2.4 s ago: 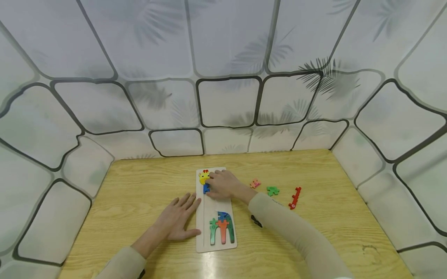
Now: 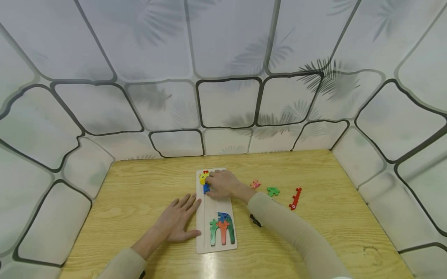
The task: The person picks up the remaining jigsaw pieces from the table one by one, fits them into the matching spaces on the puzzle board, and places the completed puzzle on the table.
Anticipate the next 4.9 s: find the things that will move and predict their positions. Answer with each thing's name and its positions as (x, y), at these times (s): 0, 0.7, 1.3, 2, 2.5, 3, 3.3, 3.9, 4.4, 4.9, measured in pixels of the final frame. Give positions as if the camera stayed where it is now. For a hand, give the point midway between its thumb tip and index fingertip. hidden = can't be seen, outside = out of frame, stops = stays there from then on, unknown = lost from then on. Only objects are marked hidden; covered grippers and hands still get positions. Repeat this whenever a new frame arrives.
right hand: (206, 188) (206, 189) (207, 188) (214, 185) (221, 184) (228, 183) (232, 183) (239, 185) (244, 184) (249, 186)

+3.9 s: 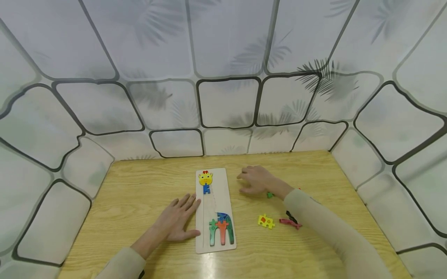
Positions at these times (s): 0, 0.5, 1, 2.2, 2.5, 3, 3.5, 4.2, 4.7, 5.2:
right hand: (238, 184) (244, 183) (248, 186) (254, 186) stops

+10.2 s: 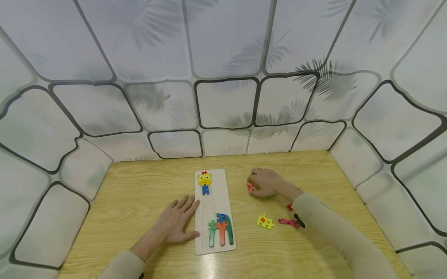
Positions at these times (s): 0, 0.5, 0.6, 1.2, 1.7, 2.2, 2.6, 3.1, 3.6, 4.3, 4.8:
small pink jigsaw piece: (251, 187) (249, 187) (248, 187) (242, 188) (235, 189) (229, 192) (226, 193) (221, 195) (217, 196) (211, 197) (209, 197)
right hand: (248, 187) (246, 187) (246, 187) (240, 188) (234, 190) (228, 193) (224, 194) (219, 194) (215, 196) (210, 197) (208, 198)

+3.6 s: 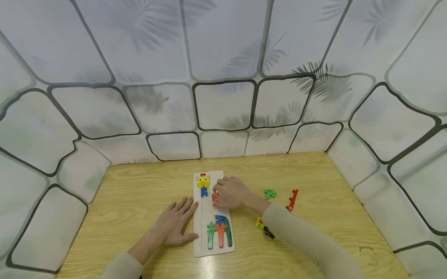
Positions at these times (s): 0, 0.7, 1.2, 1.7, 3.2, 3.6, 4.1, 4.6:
small pink jigsaw piece: (216, 198) (209, 198) (208, 199) (206, 199) stops
right hand: (213, 198) (208, 198) (206, 199) (205, 200) stops

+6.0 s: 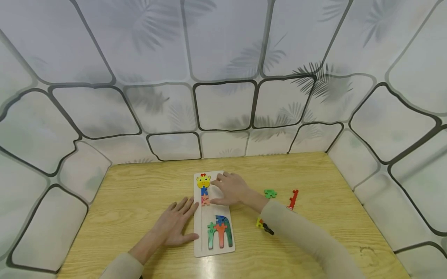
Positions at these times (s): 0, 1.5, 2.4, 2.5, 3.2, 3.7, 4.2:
right hand: (211, 192) (231, 196) (246, 193) (247, 193) (256, 192) (260, 192) (266, 193)

